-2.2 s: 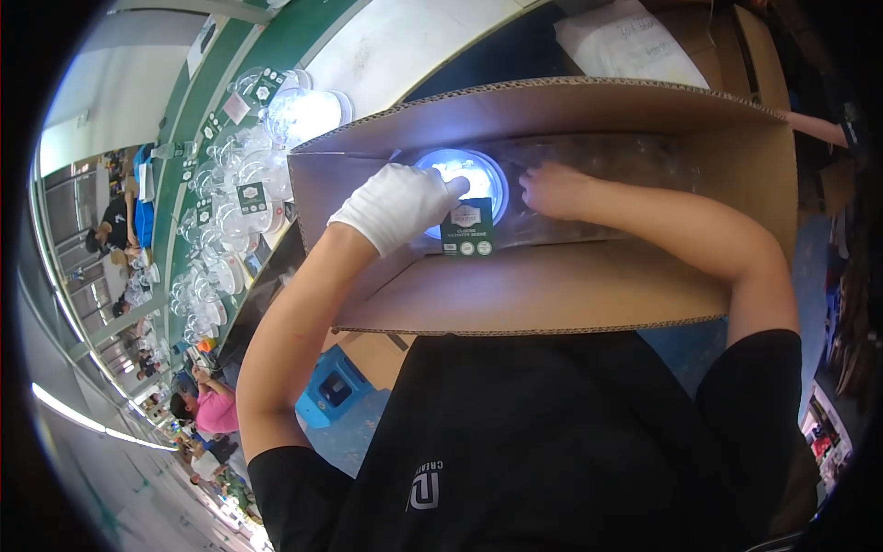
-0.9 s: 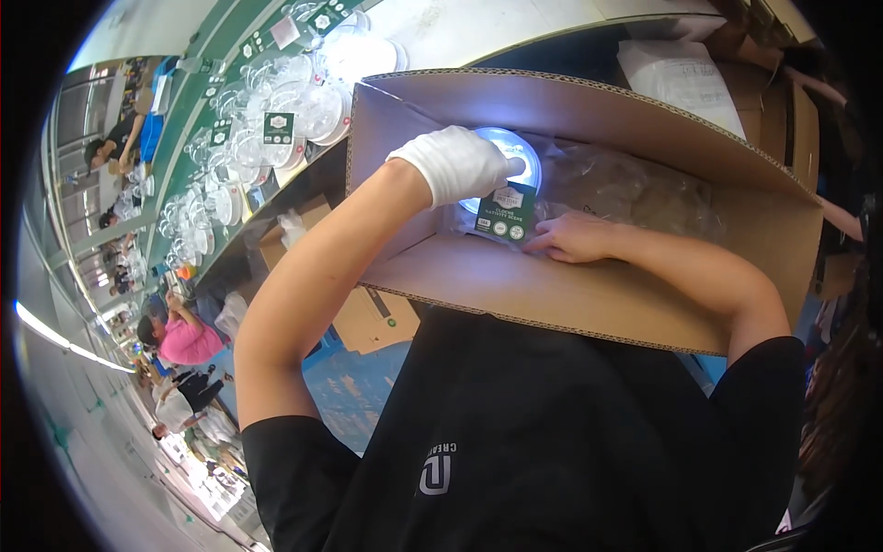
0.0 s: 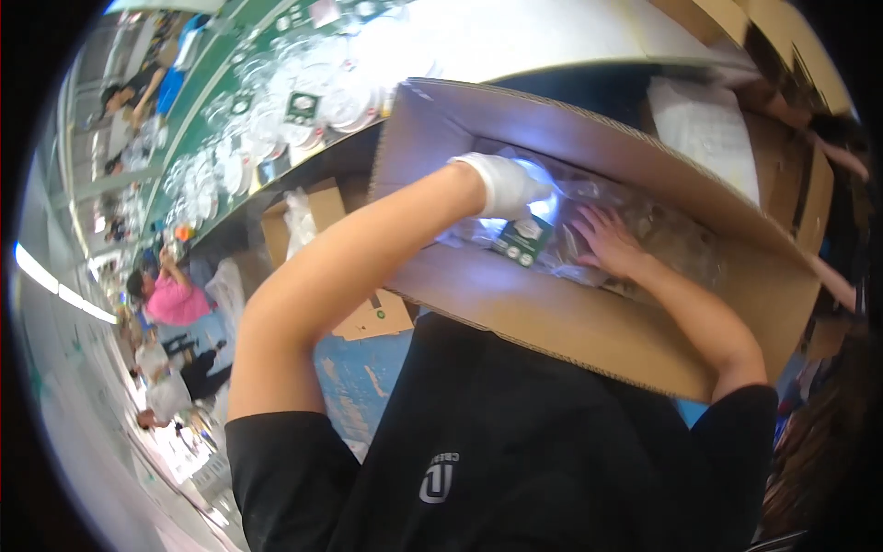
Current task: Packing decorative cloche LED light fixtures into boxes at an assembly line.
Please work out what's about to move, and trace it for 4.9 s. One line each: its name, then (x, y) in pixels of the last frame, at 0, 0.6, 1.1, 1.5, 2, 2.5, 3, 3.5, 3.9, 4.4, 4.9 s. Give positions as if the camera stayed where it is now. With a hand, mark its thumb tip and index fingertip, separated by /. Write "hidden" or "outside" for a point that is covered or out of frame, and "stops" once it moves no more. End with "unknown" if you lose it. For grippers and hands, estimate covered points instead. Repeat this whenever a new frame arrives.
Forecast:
clear cloche LED lamp with green tag: (390, 48) (390, 48) (390, 48) (395, 58) (413, 57) (413, 63) (316, 8) (265, 11) (597, 84) (606, 223) (602, 238)
clear plastic liner: (614, 232) (596, 236) (580, 240) (595, 248) (595, 248) (595, 248) (595, 248) (595, 248) (618, 255) (640, 261) (657, 266)
left hand: (528, 222)/(542, 199) (547, 199)/(553, 177) (327, 95)/(331, 75) (377, 39)/(367, 23) (403, 28)/(401, 23) (389, 29)/(381, 26) outside outside unknown
right hand: (583, 261)/(575, 220) (592, 245)/(579, 211) (612, 255)/(604, 225) (664, 275)/(662, 221) (658, 275)/(663, 233) (651, 274)/(653, 234) (646, 290)/(646, 253) (648, 291)/(647, 249) (657, 299)/(657, 260) (636, 231)/(642, 216) (643, 220)/(640, 204)

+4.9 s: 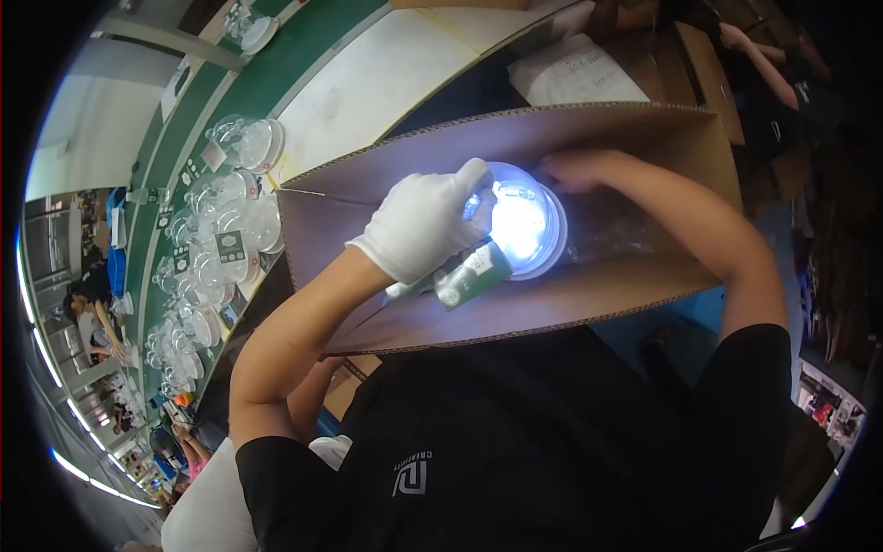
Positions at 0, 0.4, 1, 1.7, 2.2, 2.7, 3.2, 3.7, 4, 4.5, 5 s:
clear cloche LED lamp with green tag: (513, 224) (522, 209) (522, 204) (534, 227) (530, 214) (529, 215) (524, 219) (512, 224) stops
clear plastic liner: (593, 221) (587, 233) (580, 224) (592, 232) (581, 222) (577, 228) hidden hidden hidden (582, 227) (582, 227)
left hand: (483, 205)/(480, 185) (505, 206)/(502, 186) (515, 197)/(507, 184) (547, 254)/(535, 241) (528, 218)/(515, 205) (536, 218)/(520, 204) (541, 231)/(542, 219) (556, 217)/(546, 213) (408, 152)/(401, 145) (232, 219)/(223, 213) (237, 208)/(226, 207)
right hand: (557, 189)/(548, 178) (589, 253)/(582, 241) (611, 259)/(599, 248) (564, 198)/(552, 176) (565, 202)/(549, 178) (584, 240)/(581, 221) (599, 254)/(586, 247) (620, 250)/(613, 241) (641, 228)/(635, 221) (626, 216)/(610, 189) (617, 204)/(603, 184)

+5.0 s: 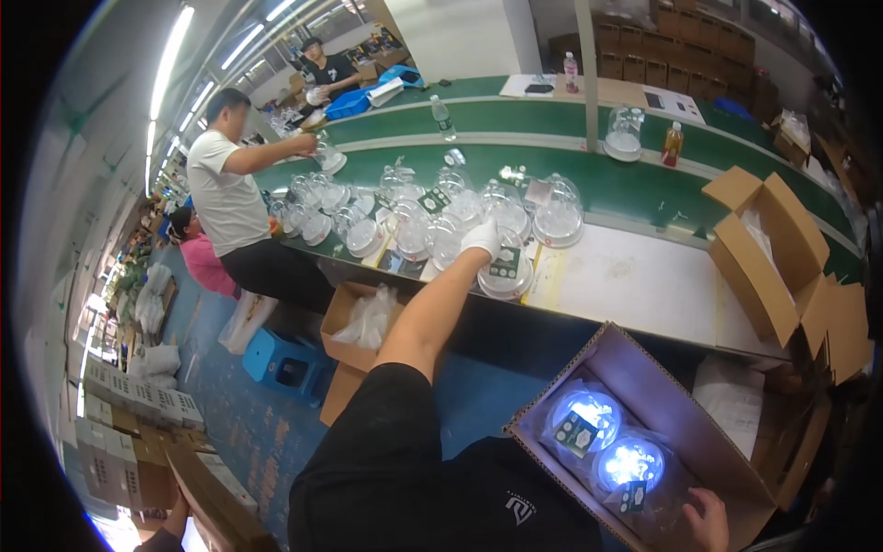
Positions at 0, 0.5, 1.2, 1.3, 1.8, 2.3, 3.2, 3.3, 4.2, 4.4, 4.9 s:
clear cloche LED lamp with green tag: (504, 266) (529, 266) (716, 368) (709, 380) (725, 375) (723, 414) (719, 497) (701, 494) (712, 520) (707, 517) (688, 519)
left hand: (503, 235)/(495, 223) (547, 219)/(529, 218) (792, 247)/(760, 242) (793, 263)/(764, 258) (798, 285)/(773, 279) (797, 361)/(775, 345) (718, 463)/(725, 459) (697, 465)/(702, 461) (712, 501)/(717, 504) (705, 502)/(710, 503) (690, 512)/(695, 506)
right hand: (687, 506)/(692, 490) (703, 493)/(706, 472) (702, 397)/(811, 334) (714, 411)/(810, 352) (773, 429)/(822, 367) (714, 479)/(720, 462) (662, 518)/(665, 500) (660, 519)/(660, 501) (676, 485)/(684, 477) (682, 476)/(686, 475) (711, 510)/(709, 505)

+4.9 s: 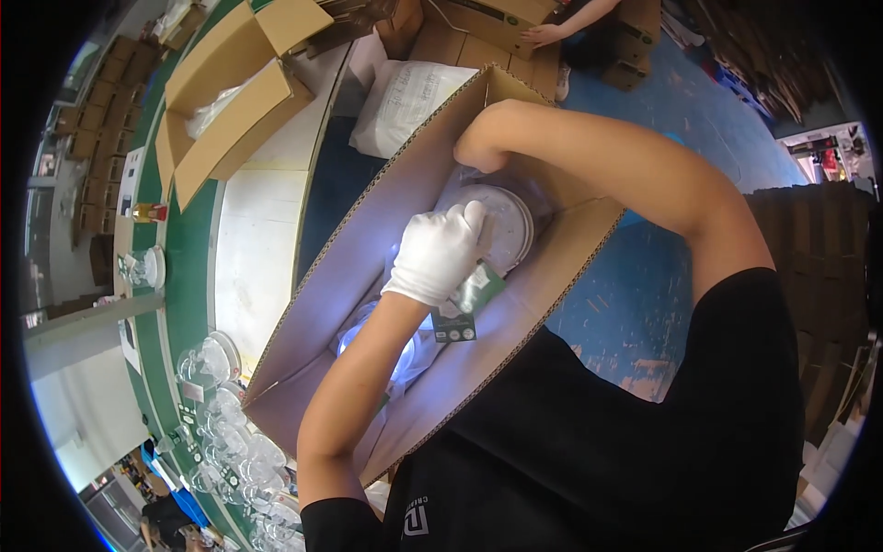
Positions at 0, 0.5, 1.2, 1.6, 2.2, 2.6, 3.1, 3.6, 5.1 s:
clear cloche LED lamp with green tag: (487, 229) (479, 214) (472, 220) (481, 214) (484, 210) (490, 210) (496, 224) (411, 187) (411, 187)
long open cardboard box: (441, 276) (441, 276) (441, 276) (441, 276) (441, 276) (429, 269) (422, 304) (424, 290) (427, 293)
clear plastic liner: (504, 186) (515, 221) (514, 231) (529, 217) (461, 205) (424, 232) stops
left hand: (480, 221)/(468, 221) (483, 195)/(466, 200) (461, 209)/(447, 214) (474, 207)/(459, 211) (506, 206)/(496, 203) (501, 206)/(494, 200) (506, 249)/(489, 225) (280, 439)/(240, 435) (388, 452)/(368, 479)
right hand: (497, 160)/(494, 158) (556, 201)/(540, 194) (554, 224)/(550, 217) (577, 218)/(564, 211) (550, 215)/(549, 207) (540, 134)/(524, 79) (551, 127)/(526, 74) (548, 120)/(513, 73) (260, 78)/(249, 79)

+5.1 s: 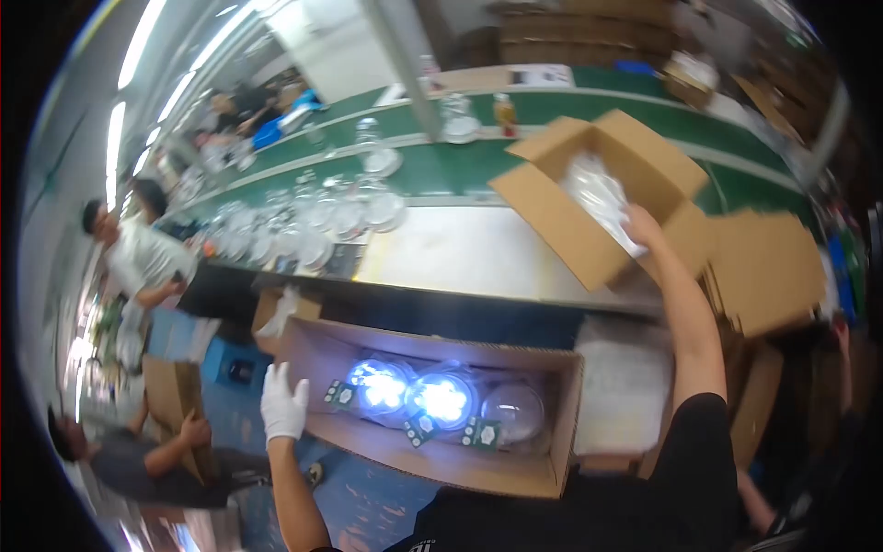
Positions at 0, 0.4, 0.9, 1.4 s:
long open cardboard box: (435, 404) (436, 406) (456, 390) (449, 394)
left hand: (302, 383)/(282, 364) (313, 397)/(291, 382) (314, 395)/(297, 385) (311, 396)/(300, 389)
right hand: (618, 222)/(617, 207) (597, 221)/(593, 215) (624, 216)/(622, 210) (635, 188)/(636, 188)

